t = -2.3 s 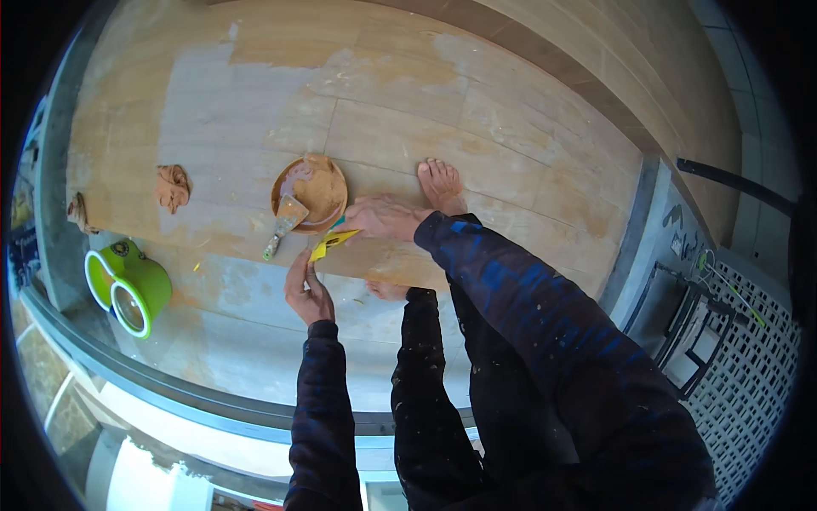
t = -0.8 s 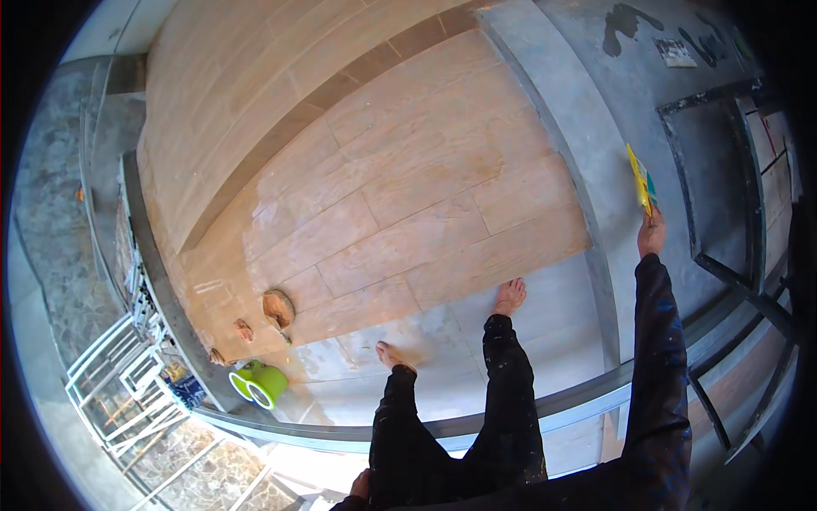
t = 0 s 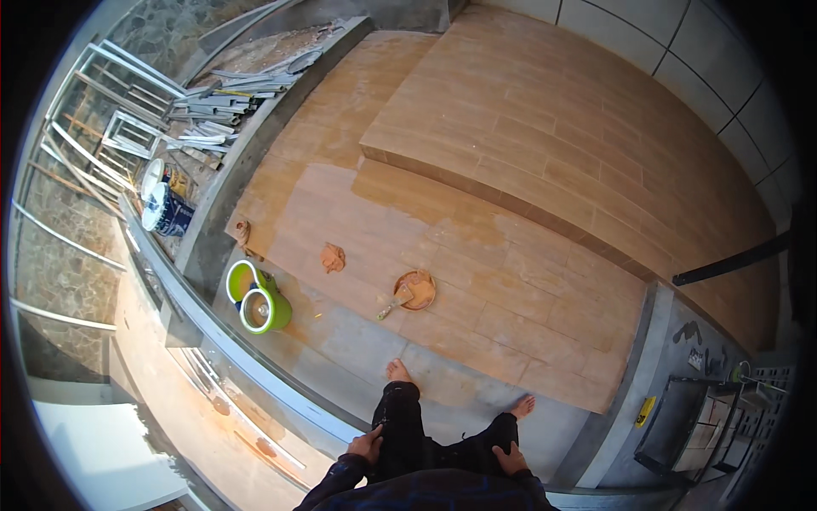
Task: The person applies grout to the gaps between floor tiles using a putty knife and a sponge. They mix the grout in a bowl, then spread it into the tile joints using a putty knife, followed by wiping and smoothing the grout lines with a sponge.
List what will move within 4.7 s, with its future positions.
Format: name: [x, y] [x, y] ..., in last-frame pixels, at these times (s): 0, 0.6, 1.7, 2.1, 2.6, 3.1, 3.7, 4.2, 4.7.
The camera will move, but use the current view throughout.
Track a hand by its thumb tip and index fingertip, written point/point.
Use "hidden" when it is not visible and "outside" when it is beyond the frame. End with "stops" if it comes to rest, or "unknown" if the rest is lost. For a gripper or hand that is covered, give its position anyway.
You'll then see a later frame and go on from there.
green-handled putty knife: [396, 303] [396, 303] [397, 304] [388, 301] [406, 301] [426, 270] [418, 273] [420, 272] [424, 271]
left hand: [383, 440]/[383, 426] [302, 413]/[312, 401] [346, 247]/[350, 247] [416, 278]/[427, 273] [418, 278]/[425, 276] [418, 265]/[422, 260] stops
right hand: [496, 447]/[516, 439] [447, 420]/[446, 415] [382, 318]/[394, 323] [381, 319]/[386, 321] [384, 316]/[399, 320] [413, 289]/[422, 290] [400, 290]/[411, 288] [404, 284]/[416, 282] [406, 282]/[419, 282]

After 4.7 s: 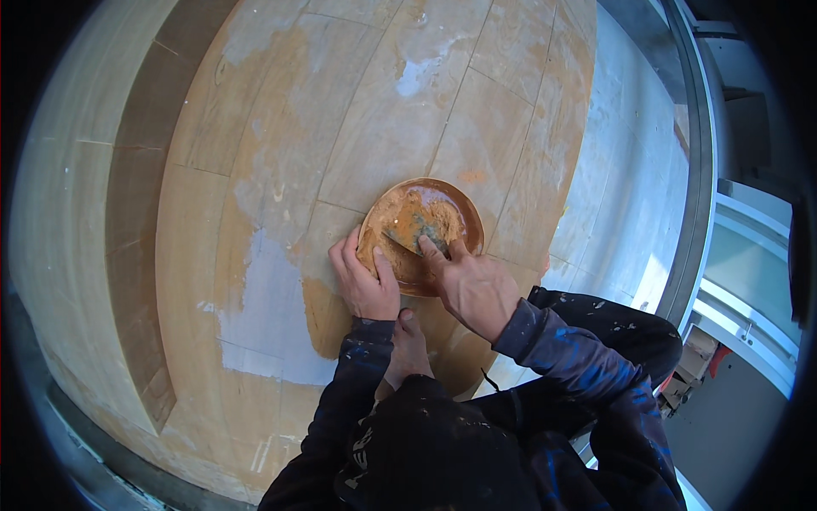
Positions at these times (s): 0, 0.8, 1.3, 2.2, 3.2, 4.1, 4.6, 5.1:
green-handled putty knife: [425, 235] [447, 263] [482, 229] [434, 261] [455, 262] [490, 233] [460, 269] [442, 257]
right hand: [447, 279]/[436, 239] [477, 293]/[472, 262] [506, 223]/[513, 224] [475, 293]/[456, 259] [487, 297]/[462, 274] [513, 229]/[517, 233] [477, 289]/[472, 293] [465, 304]/[442, 265]

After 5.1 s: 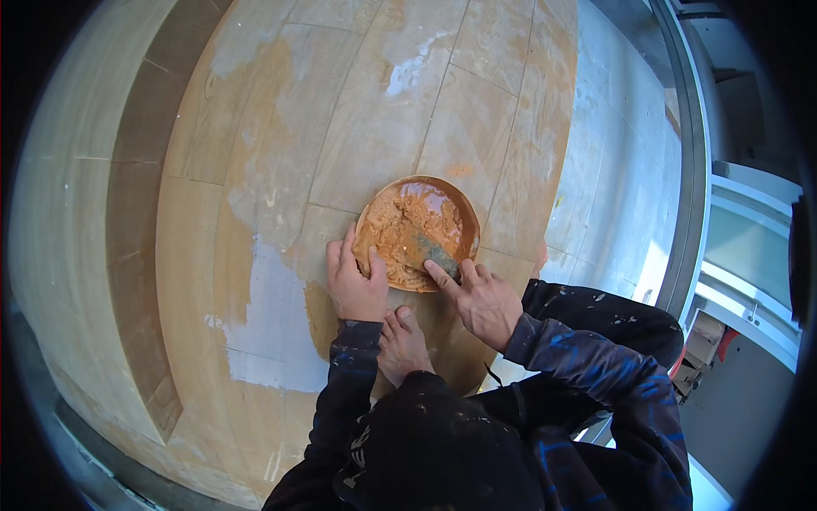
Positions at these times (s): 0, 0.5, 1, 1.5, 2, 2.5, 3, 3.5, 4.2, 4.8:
round bowl of orange grout: [417, 234] [419, 238] [420, 239] [423, 237] [423, 243] [423, 243] [423, 253] [418, 253] [415, 241] [420, 237]
green-handled putty knife: [433, 253] [433, 242] [473, 204] [414, 238] [432, 234] [464, 207] [477, 263] [430, 308] [417, 246] [418, 233]
left hand: [366, 253]/[349, 229] [371, 254]/[355, 227] [373, 254]/[363, 224] [381, 254]/[367, 221] [375, 254]/[363, 219] [375, 244]/[365, 212] [379, 241]/[367, 215] [374, 251]/[358, 226] [369, 254]/[343, 229] [371, 256]/[353, 231]
right hand: [460, 299]/[434, 261] [451, 292]/[435, 247] [468, 198]/[464, 213] [429, 283]/[427, 265] [453, 277]/[439, 237] [491, 210]/[491, 207] [503, 264]/[508, 264] [441, 320]/[445, 333] [431, 303]/[423, 258] [430, 289]/[423, 244]

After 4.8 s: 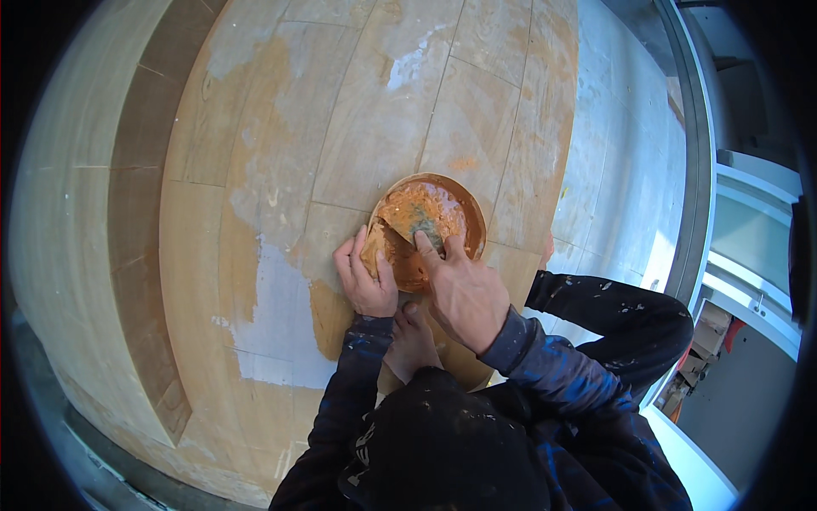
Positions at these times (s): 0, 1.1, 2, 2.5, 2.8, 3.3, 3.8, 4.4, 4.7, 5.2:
green-handled putty knife: [423, 227] [446, 247] [413, 223] [449, 234] [445, 263] [483, 305] [480, 230] [441, 288] [428, 243] [395, 218]
flat grout-stained sponge: [373, 250] [367, 250] [368, 254] [364, 246] [361, 242] [360, 243] [360, 243] [360, 251] [385, 265] [383, 295]
left hand: [376, 252]/[358, 227] [372, 249]/[357, 229] [375, 249]/[360, 229] [368, 247]/[351, 228] [362, 242]/[344, 227] [361, 243]/[341, 230] [368, 241]/[349, 225] [358, 257]/[345, 247] [373, 272]/[363, 262] [375, 287]/[384, 283]
right hand: [436, 284]/[428, 239] [454, 287]/[456, 262] [424, 288]/[417, 262] [478, 291]/[459, 247] [489, 303]/[457, 268] [529, 329]/[499, 299] [513, 241]/[511, 233] [452, 301]/[441, 303] [468, 292]/[451, 252] [415, 268]/[411, 240]

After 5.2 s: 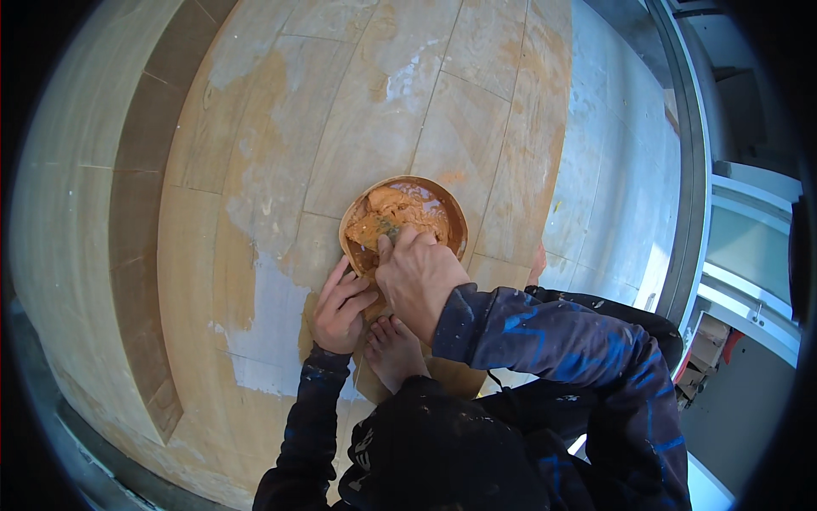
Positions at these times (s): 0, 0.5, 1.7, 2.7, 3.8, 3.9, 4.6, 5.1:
round bowl of orange grout: [403, 233] [415, 257] stops
green-handled putty knife: [384, 229] [436, 267] [440, 283] [445, 318] [446, 313] [448, 318] [471, 296] [440, 326]
flat grout-stained sponge: [371, 304] [381, 282] [371, 272] [366, 254] stops
left hand: [364, 296]/[373, 293] [360, 288]/[372, 278] [363, 285]/[369, 275] [366, 268]/[363, 264] [367, 268]/[364, 264] [366, 267]/[362, 263] [365, 273]/[363, 265] [367, 266]/[361, 261]
right hand: [402, 279]/[400, 251] [456, 297]/[456, 280] [454, 331]/[455, 293] [483, 343]/[454, 316] [484, 326]/[453, 309] [489, 330]/[457, 315] [489, 317]/[473, 311] [479, 338]/[448, 323]

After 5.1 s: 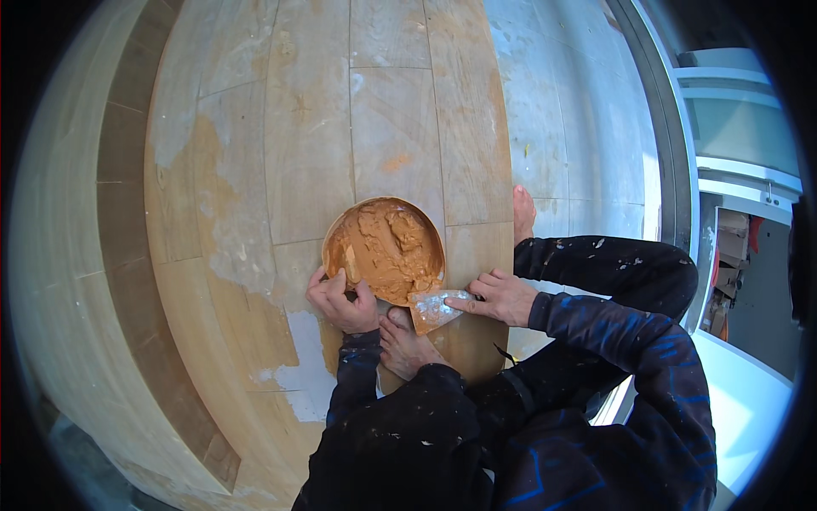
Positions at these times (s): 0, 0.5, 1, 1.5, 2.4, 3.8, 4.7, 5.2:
round bowl of orange grout: [383, 252] [389, 244] [389, 244] [389, 244] [354, 191] [288, 21] [292, 30] [291, 47]
green-handled putty knife: [440, 307] [415, 242] [441, 234] stops
flat grout-stained sponge: [345, 263] [350, 269] [375, 262] [402, 252] [446, 6] hidden outside outside
left hand: [353, 272]/[343, 269] [355, 277]/[337, 275] [367, 277]/[368, 266] [398, 286]/[383, 280] [294, 220]/[293, 226] [228, 36]/[247, 33] [257, 49]/[273, 50] [244, 63]/[252, 77]
right hand: [487, 306]/[449, 301] [454, 253]/[434, 237] [410, 294]/[410, 271] [414, 276]/[410, 260] outside/[466, 2] outside outside outside

